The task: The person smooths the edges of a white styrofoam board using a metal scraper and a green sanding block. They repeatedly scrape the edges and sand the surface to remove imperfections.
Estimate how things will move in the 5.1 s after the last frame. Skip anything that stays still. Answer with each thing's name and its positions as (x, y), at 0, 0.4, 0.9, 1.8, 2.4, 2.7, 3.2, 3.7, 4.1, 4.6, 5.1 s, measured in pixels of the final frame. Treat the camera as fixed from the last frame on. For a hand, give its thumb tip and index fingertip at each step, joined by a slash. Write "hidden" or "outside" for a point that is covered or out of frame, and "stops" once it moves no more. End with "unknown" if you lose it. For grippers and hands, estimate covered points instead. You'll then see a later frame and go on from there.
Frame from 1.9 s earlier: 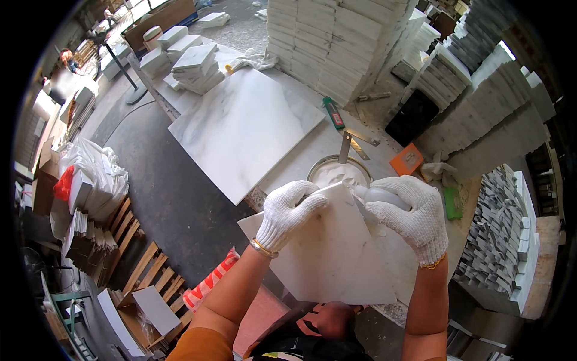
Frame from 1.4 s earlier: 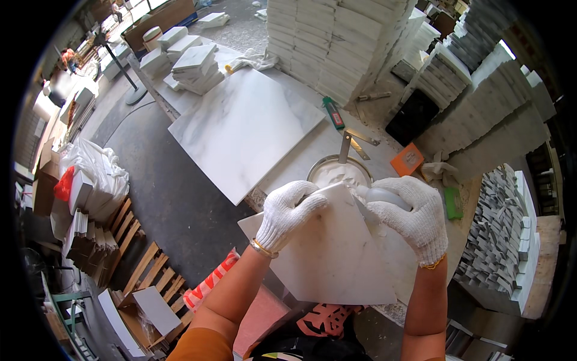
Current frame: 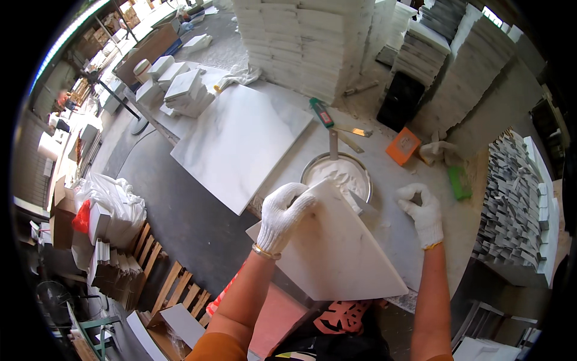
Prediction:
white marble-patterned square board: (326, 247) (329, 246) (329, 246) (328, 245) (327, 246) (328, 247) (322, 245) (319, 240) (363, 262) (427, 286) (430, 273)
flat metal scraper blade: (363, 204) (363, 204) (365, 190) (353, 182) (382, 192) (373, 256) (351, 260) (352, 257) (404, 300) (416, 328) (399, 322)
left hand: (311, 197)/(310, 196) (309, 197)/(308, 197) (308, 199)/(307, 197) (315, 198)/(312, 195) (315, 198)/(312, 195) (314, 197)/(312, 195) (266, 220)/(249, 203) (284, 255)/(290, 257) (290, 270)/(291, 260) (428, 227)/(406, 222) (440, 212)/(440, 192)
right hand: (403, 203)/(406, 189) (395, 217)/(401, 205) (377, 194)/(376, 185) (380, 192)/(376, 181) (402, 209)/(404, 194) (387, 255)/(391, 251) (370, 262)/(374, 259) (372, 257)/(376, 256) (413, 303)/(418, 302) (421, 332)/(418, 330) (404, 327)/(402, 323)

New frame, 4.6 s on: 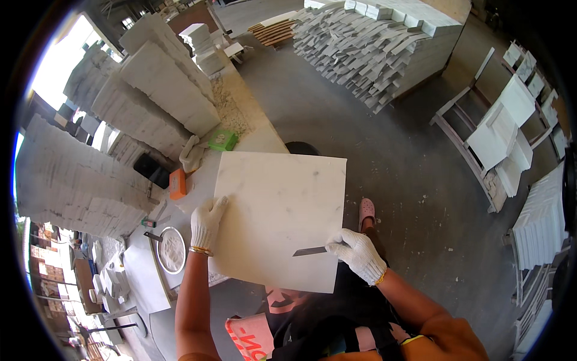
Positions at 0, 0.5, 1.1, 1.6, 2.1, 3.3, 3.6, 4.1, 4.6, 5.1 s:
white marble-patterned square board: (279, 219) (281, 206) (282, 201) (281, 201) (280, 202) (280, 204) (278, 199) (270, 204) stops
flat metal scraper blade: (312, 251) (293, 264) (336, 169) (341, 181) (343, 178) (321, 220) (365, 169) (337, 193) (333, 225) (334, 229)
left hand: (224, 200)/(220, 213) (237, 173)/(228, 162) (268, 191)/(256, 170) (268, 191)/(256, 171) (266, 191)/(255, 170) (266, 189)/(254, 170) (315, 232)/(301, 202) (282, 258)/(292, 237) (283, 262)/(292, 238) (290, 264)/(288, 239)
right hand: (328, 246)/(330, 245) (309, 259)/(310, 257) (356, 167)/(352, 163) (358, 179)/(353, 175) (362, 183)/(354, 175) (343, 220)/(335, 214) (374, 185)/(371, 174) (350, 197)/(343, 194) (340, 228)/(333, 223) (340, 231)/(334, 226)

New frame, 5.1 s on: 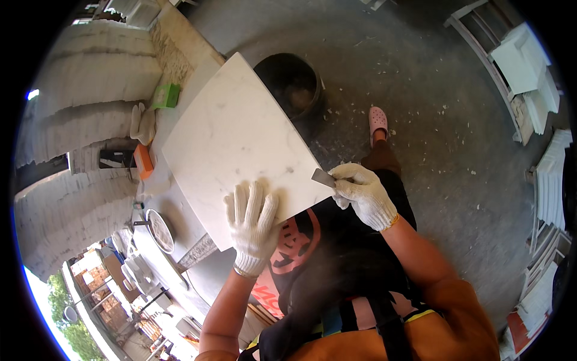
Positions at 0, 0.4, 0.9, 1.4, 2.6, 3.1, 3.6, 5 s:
white marble-patterned square board: (242, 153) (242, 153) (241, 153) (242, 157) (239, 161) (239, 162) (239, 159) (131, 234)
flat metal scraper blade: (325, 179) (324, 176) (326, 177) (331, 169) (342, 180) (348, 178) (352, 165) (261, 67)
left hand: (279, 222)/(269, 195) (282, 221)/(269, 194) (282, 221)/(270, 193) (284, 219)/(274, 191) (287, 213)/(280, 188) (285, 213)/(278, 187) (283, 208)/(279, 185) (136, 235)/(120, 221)
right hand: (334, 181)/(325, 173) (334, 180)/(325, 173) (335, 177)/(327, 171) (351, 178)/(344, 174) (355, 201)/(356, 194) (358, 190)/(358, 184) (362, 186)/(364, 178) (330, 94)/(306, 50)

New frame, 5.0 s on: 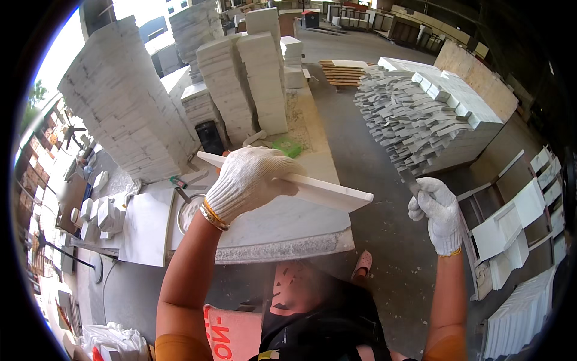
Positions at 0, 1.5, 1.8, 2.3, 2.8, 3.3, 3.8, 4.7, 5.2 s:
white marble-patterned square board: (287, 186) (306, 167) (306, 168) (305, 165) (307, 162) (305, 163) (307, 162) (304, 164) (302, 165)
flat metal scraper blade: (410, 182) (361, 159) (359, 161) (358, 165) (361, 154) (363, 154) (364, 154) (368, 158) (364, 160)
left hand: (292, 189)/(294, 174) (305, 170)/(296, 155) (303, 169)/(296, 153) (305, 169)/(298, 151) (307, 165)/(301, 148) stops
right hand: (422, 192)/(417, 184) (388, 161)/(373, 153) (385, 159)/(371, 153) (386, 161)/(368, 154) (388, 156)/(374, 150) (393, 162)/(380, 154) (386, 160)/(372, 150) (395, 168)/(382, 156) (380, 173)/(373, 159)

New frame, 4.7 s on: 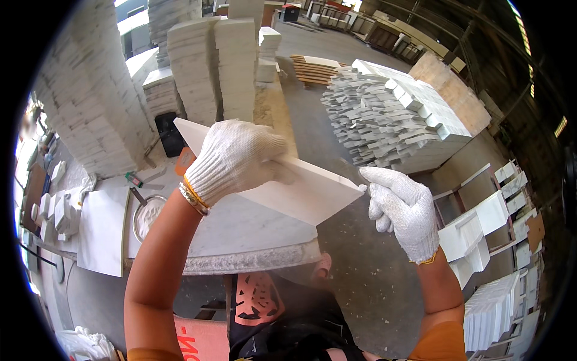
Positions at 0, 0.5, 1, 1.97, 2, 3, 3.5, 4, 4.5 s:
white marble-patterned square board: (273, 174) (272, 175) (275, 174) (274, 173) (273, 174) (280, 165) stops
flat metal scraper blade: (349, 175) (345, 178) (369, 166) (343, 175) (342, 175) (352, 157) (351, 148) (351, 160) (334, 192)
left hand: (279, 177)/(269, 158) (279, 178)/(269, 159) (279, 176)/(267, 159) (279, 175)/(269, 157) (279, 175)/(269, 157) (300, 152)/(279, 137) (302, 149)/(282, 134) (301, 146)/(281, 131) (302, 144)/(281, 130)
right hand: (378, 189)/(364, 174) (363, 195)/(354, 177) (394, 181)/(384, 165) (372, 178)/(358, 166) (371, 178)/(358, 167) (381, 167)/(378, 155) (383, 168)/(368, 151) (383, 181)/(367, 159) (364, 205)/(347, 190)

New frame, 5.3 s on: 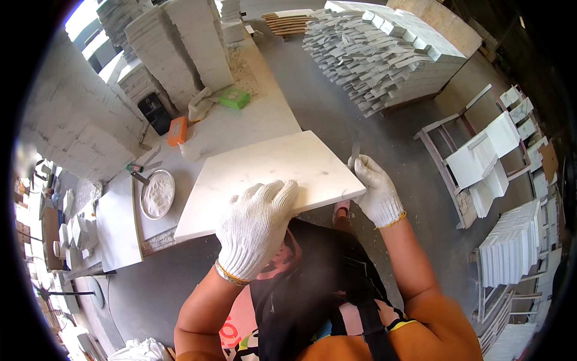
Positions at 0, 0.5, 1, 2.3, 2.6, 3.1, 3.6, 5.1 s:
flat metal scraper blade: (354, 154) (336, 149) (343, 195) hidden hidden (255, 146) stops
green sanding block: (234, 98) (234, 98) (234, 98) (234, 98) (241, 97) (360, 163) (348, 172) (337, 156)
left hand: (291, 210)/(288, 188) (303, 215)/(303, 186) (314, 223)/(305, 204) (204, 234)/(220, 233) (228, 201)/(227, 194) (255, 144)/(255, 132) stops
right hand: (357, 161)/(351, 160) (343, 153)/(337, 156) (350, 201)/(345, 197) (240, 106)/(243, 85) (245, 106)/(247, 87) (364, 163)/(364, 150) (348, 180)/(348, 163) (339, 169)/(340, 151)

